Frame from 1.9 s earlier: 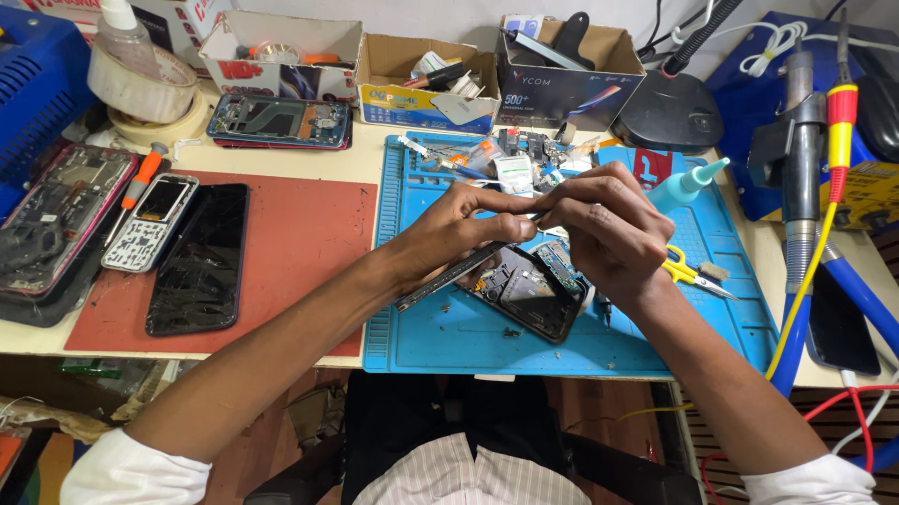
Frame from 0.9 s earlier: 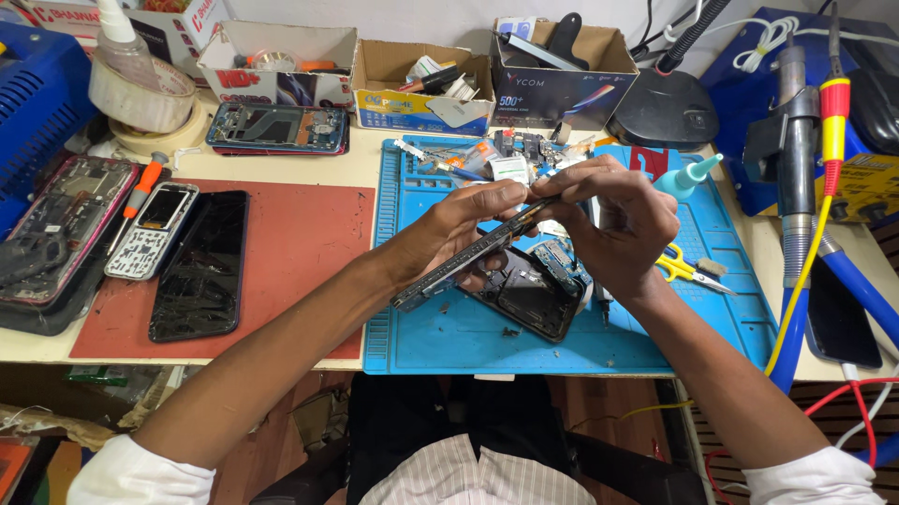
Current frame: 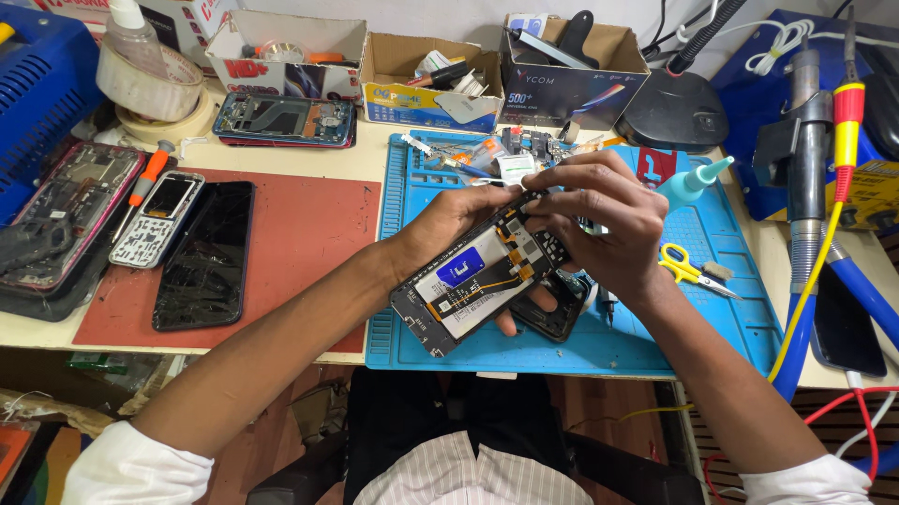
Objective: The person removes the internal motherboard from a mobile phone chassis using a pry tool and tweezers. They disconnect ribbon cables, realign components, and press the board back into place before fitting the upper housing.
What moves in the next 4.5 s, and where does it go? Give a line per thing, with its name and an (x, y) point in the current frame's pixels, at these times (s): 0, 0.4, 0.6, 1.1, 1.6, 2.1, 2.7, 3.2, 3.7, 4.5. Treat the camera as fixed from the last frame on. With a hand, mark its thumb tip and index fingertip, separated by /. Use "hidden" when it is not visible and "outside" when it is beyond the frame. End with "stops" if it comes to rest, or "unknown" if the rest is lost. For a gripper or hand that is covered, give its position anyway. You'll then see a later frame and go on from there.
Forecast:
open phone chassis with white battery: (480, 276) (477, 279) (477, 279) (475, 280) (477, 278) (488, 275) (491, 269) (504, 273) (502, 270) (499, 265)
left hand: (507, 181)/(563, 223) (507, 187)/(563, 217) (506, 186)/(561, 215) (511, 188)/(548, 225) (511, 186)/(552, 225) (507, 208)/(524, 211) (501, 202)/(533, 222) (521, 206)/(552, 230) (512, 205)/(548, 224) (507, 202)/(544, 217)
right hand: (538, 217)/(536, 202) (520, 238)/(518, 215) (519, 239)/(516, 214) (520, 236)/(515, 216) (523, 221)/(530, 201) (536, 202)/(535, 184) (521, 220)/(510, 192) (536, 217)/(527, 205) (538, 223)/(521, 199) (533, 216)/(513, 192)

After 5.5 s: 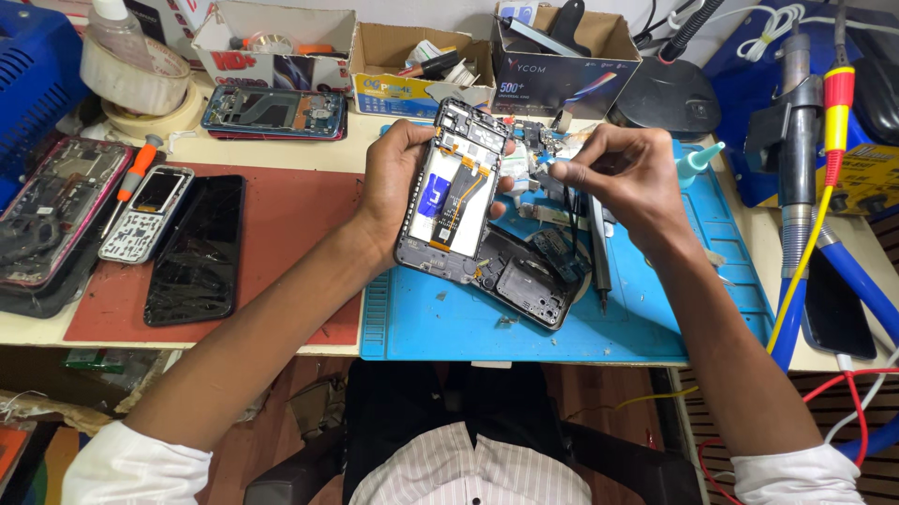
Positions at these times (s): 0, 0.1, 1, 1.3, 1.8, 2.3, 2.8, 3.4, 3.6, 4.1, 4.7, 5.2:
open phone chassis with white battery: (452, 192) (450, 193) (449, 191) (454, 200) (467, 207) (471, 206) (465, 211) (470, 234) (471, 239) (463, 205) (469, 207) (483, 236)
blue phone motherboard: (558, 254) (558, 254) (558, 254) (558, 254) (558, 254) (558, 254) (560, 249) (572, 194) (557, 189) (533, 175) (543, 174) (523, 155)
left hand: (428, 124)/(501, 137) (427, 125)/(498, 135) (424, 126)/(496, 134) (435, 132)/(505, 145) (444, 117)/(518, 139) (475, 119)/(515, 110) (472, 121)/(507, 131) (515, 184)/(527, 167) (518, 188)/(534, 183) (503, 180)/(502, 150) (513, 188)/(511, 155) (525, 230)/(530, 169)
right hand: (555, 174)/(570, 176) (548, 183)/(559, 182) (548, 175)/(542, 165) (546, 179)/(556, 173) (563, 170)/(549, 153) (564, 161)/(551, 145) (571, 269)/(528, 223) (591, 172)/(582, 151) (580, 172)/(574, 156) (574, 171)/(566, 163) (568, 165)/(558, 138) (548, 161)/(552, 141)

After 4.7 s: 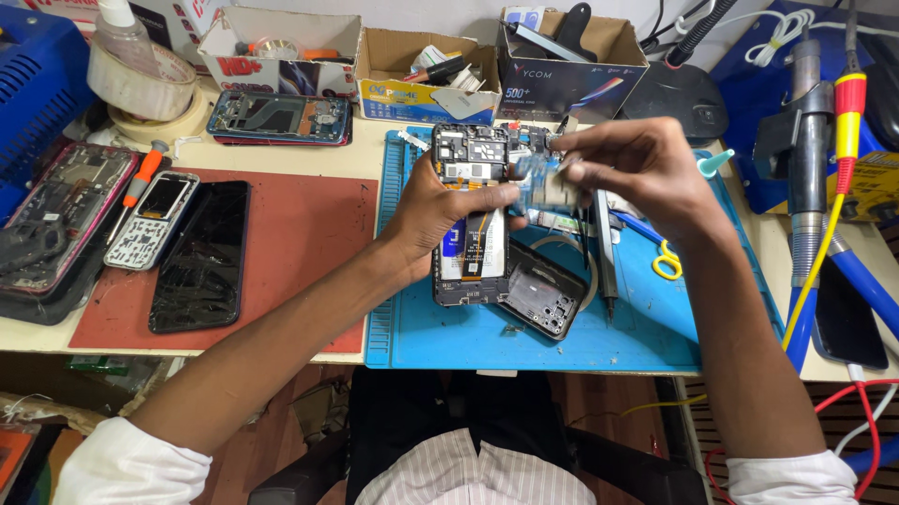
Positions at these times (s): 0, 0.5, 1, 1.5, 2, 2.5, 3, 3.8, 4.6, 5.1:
open phone chassis with white battery: (471, 215) (485, 243) (484, 245) (483, 246) (483, 249) (485, 250) (488, 252) (491, 255) (489, 242) (489, 241)
blue phone motherboard: (545, 182) (524, 166) (501, 184) (501, 187) (506, 191) (506, 191) (512, 195) (509, 198) (496, 185) (497, 185)
left hand: (515, 196)/(513, 163) (527, 238)/(532, 176) (529, 240)/(534, 178) (527, 241)/(535, 179) (485, 147)/(535, 192) (477, 145)/(539, 174) (491, 154)/(529, 160) (502, 174)/(514, 148) (510, 191)/(499, 159) (510, 195)/(497, 160)
right hand: (570, 173)/(560, 145) (550, 169)/(553, 149) (534, 185)/(537, 168) (530, 186)/(532, 171) (525, 187)/(524, 164) (522, 192)/(523, 164) (522, 199)/(522, 174) (529, 205)/(518, 176) (541, 198)/(516, 164) (535, 208)/(514, 166)

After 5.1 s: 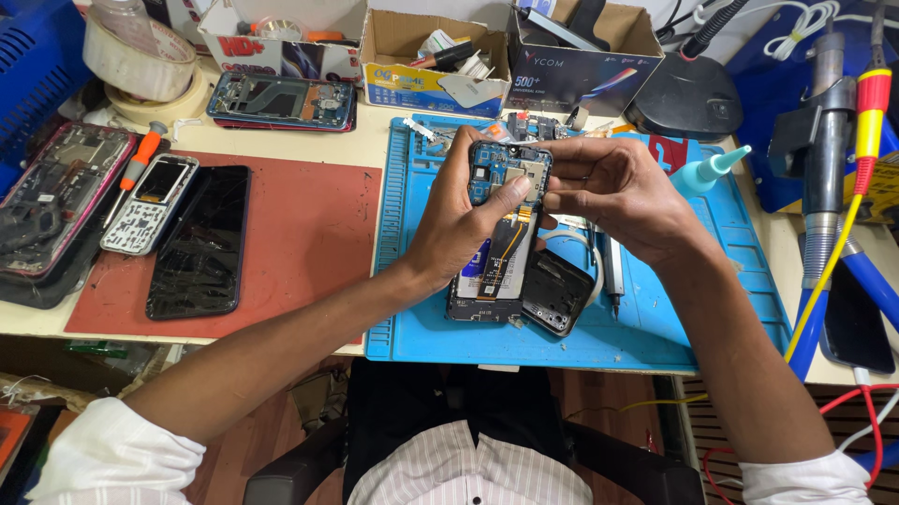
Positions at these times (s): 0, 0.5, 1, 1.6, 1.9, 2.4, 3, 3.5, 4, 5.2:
open phone chassis with white battery: (499, 233) (500, 234) (500, 237) (499, 235) (500, 236) (482, 227) stops
blue phone motherboard: (510, 174) (514, 178) (516, 182) (516, 181) (516, 181) (487, 166) stops
black tweezers: (590, 231) (590, 231) (590, 231) (590, 231) (590, 231) (590, 231) (593, 215) (579, 134) (597, 131) (619, 155)
left hand: (523, 185)/(510, 148) (532, 189)/(508, 152) (534, 191)/(513, 151) (536, 191)/(510, 153) (535, 195)/(513, 152) (506, 172)/(511, 138) (523, 195)/(526, 143) (521, 197)/(524, 146) stops
right hand: (548, 200)/(527, 154) (552, 209)/(535, 160) (560, 213)/(536, 166) (566, 205)/(540, 158) (562, 209)/(541, 159) (577, 180)/(578, 163) (578, 197)/(583, 165) (580, 154)/(570, 116) (572, 132)/(554, 114) (575, 167)/(584, 160)

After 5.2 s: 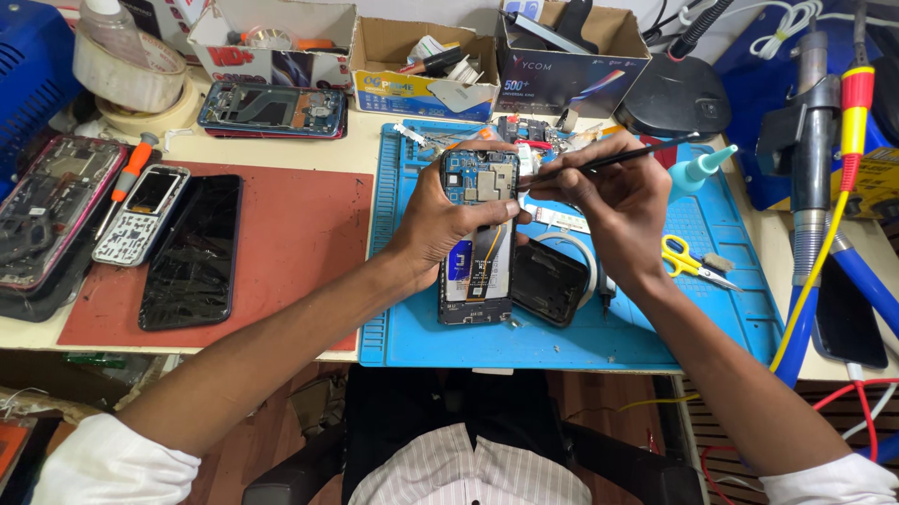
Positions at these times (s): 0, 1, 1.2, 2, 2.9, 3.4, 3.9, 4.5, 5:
left hand: (516, 209)/(515, 154) (516, 204)/(516, 158) (516, 206)/(517, 158) (517, 205)/(516, 170) (520, 204)/(520, 177) (495, 193)/(514, 175) (495, 196)/(511, 168) (494, 199)/(506, 161) (502, 201)/(511, 164)

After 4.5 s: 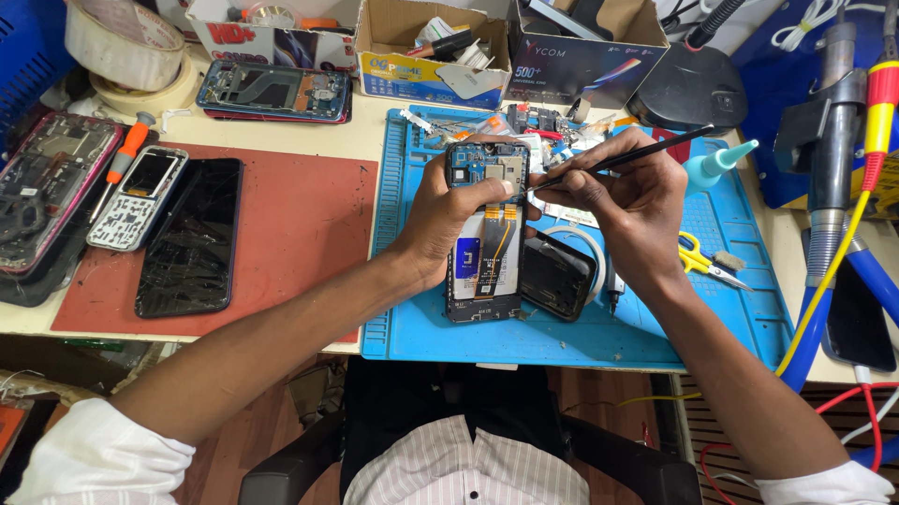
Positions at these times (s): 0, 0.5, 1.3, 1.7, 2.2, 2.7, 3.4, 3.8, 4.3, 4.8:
left hand: (504, 190)/(517, 150) (512, 192)/(522, 154) (534, 218)/(525, 156) (536, 215)/(523, 154) (532, 207)/(525, 149) (534, 211)/(526, 148) stops

